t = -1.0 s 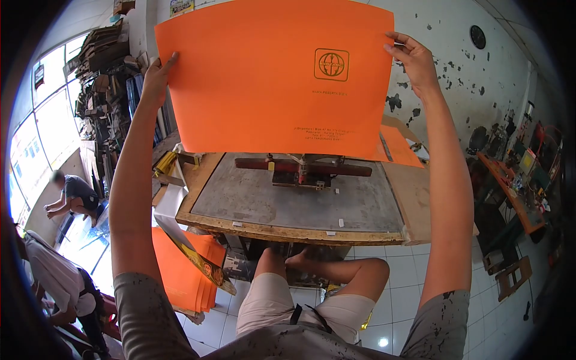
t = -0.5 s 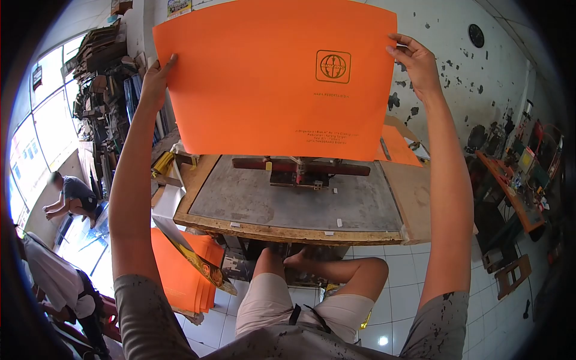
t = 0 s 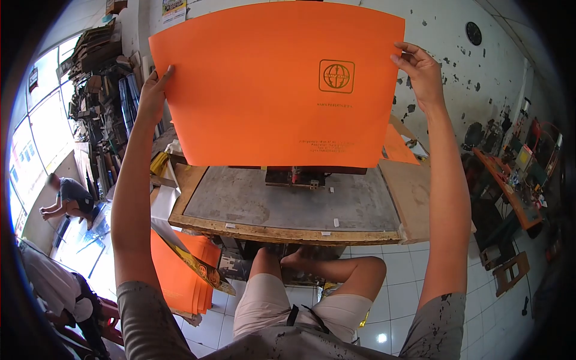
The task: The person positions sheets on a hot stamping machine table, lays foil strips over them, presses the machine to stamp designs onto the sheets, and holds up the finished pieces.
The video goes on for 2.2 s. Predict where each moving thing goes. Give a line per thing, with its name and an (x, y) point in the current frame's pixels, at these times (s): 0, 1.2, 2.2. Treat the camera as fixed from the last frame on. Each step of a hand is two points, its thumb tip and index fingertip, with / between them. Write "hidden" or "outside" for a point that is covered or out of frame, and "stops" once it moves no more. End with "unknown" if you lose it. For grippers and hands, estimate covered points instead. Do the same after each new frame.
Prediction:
orange sheet with gold globe logo: (279, 88) (282, 99) (282, 134)
left hand: (170, 66)/(175, 64) (176, 78)/(180, 75) (171, 136)/(173, 128)
right hand: (394, 56)/(393, 44) (387, 71)/(387, 58) (414, 138)/(414, 122)

